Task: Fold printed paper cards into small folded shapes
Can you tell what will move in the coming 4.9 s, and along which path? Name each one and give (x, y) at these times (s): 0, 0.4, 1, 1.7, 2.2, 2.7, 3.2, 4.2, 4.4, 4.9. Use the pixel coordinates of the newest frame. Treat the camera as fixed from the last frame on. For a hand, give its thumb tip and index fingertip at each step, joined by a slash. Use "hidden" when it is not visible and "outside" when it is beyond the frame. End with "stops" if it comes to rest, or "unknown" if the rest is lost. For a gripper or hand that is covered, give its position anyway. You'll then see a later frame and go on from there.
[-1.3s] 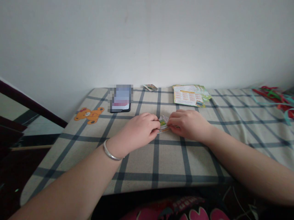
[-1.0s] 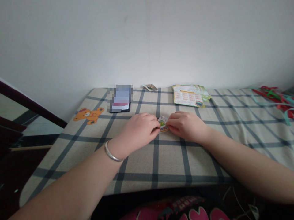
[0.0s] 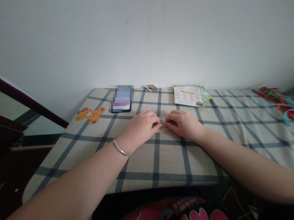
left hand: (161, 125)/(158, 126) (159, 123)/(156, 125) (159, 122)/(156, 124) (160, 124)/(162, 124) (162, 127)/(162, 125) (160, 127)/(161, 126) (157, 125)/(157, 127) (152, 125)/(152, 128) stops
right hand: (166, 124)/(167, 125) (166, 122)/(167, 123) (166, 120)/(167, 122) (167, 118)/(168, 119) (168, 121)/(165, 122) (170, 123)/(163, 124) (174, 121)/(170, 123) (183, 119)/(176, 122) (184, 119)/(178, 121) (175, 115)/(176, 115)

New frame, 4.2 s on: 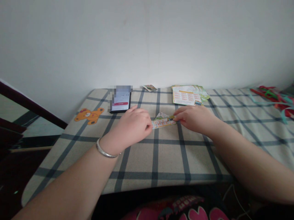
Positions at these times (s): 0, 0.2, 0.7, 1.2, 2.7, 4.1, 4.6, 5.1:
left hand: (151, 125)/(151, 128) (151, 124)/(150, 128) (152, 124)/(150, 127) (153, 123)/(155, 117) (154, 119)/(155, 120) (161, 122)/(160, 123) (156, 121)/(158, 123) (153, 123)/(158, 125)
right hand: (182, 119)/(175, 121) (183, 118)/(176, 121) (174, 115)/(174, 115) (173, 118)/(171, 119) (170, 121)/(165, 121) (168, 121)/(165, 121) (168, 121)/(164, 120) (170, 121)/(167, 122)

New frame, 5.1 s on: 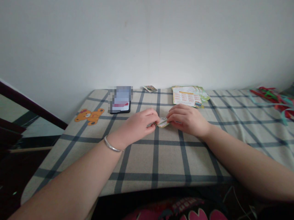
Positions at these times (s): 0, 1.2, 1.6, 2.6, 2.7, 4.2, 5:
left hand: (153, 124)/(159, 126) (158, 128)/(161, 128) (161, 135)/(163, 127) (161, 125)/(160, 126) (161, 125)/(159, 126) (156, 129)/(163, 129) (156, 130)/(163, 128)
right hand: (171, 122)/(167, 123) (176, 127)/(176, 128) (177, 127)/(179, 129) (167, 124)/(169, 125) (167, 124)/(169, 125) (169, 123)/(166, 123) (171, 126)/(168, 127)

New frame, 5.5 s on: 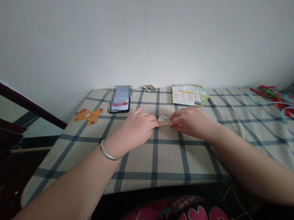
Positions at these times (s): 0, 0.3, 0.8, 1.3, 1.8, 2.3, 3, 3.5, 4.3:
left hand: (151, 128)/(159, 128) (148, 127)/(157, 129) (147, 127)/(154, 129) (147, 127)/(153, 130) (150, 125)/(153, 126) (151, 124)/(158, 126) (151, 127)/(155, 130) (156, 126)/(158, 126) (157, 127)/(161, 122)

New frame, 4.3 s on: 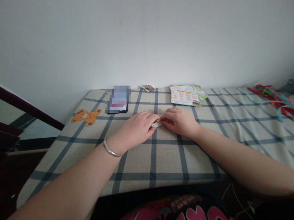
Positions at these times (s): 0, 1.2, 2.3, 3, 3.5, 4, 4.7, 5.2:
left hand: (155, 127)/(159, 122) (155, 127)/(154, 128) (154, 127)/(158, 115) (154, 127)/(157, 122) (154, 126)/(158, 119) (156, 127)/(156, 123) (154, 124)/(150, 126) (155, 125)/(156, 124)
right hand: (163, 122)/(161, 121) (171, 119)/(166, 118) (165, 124)/(163, 118) (165, 128)/(165, 121) (162, 128)/(162, 118) (163, 128)/(162, 118) (165, 123)/(164, 121) (164, 122)/(163, 123)

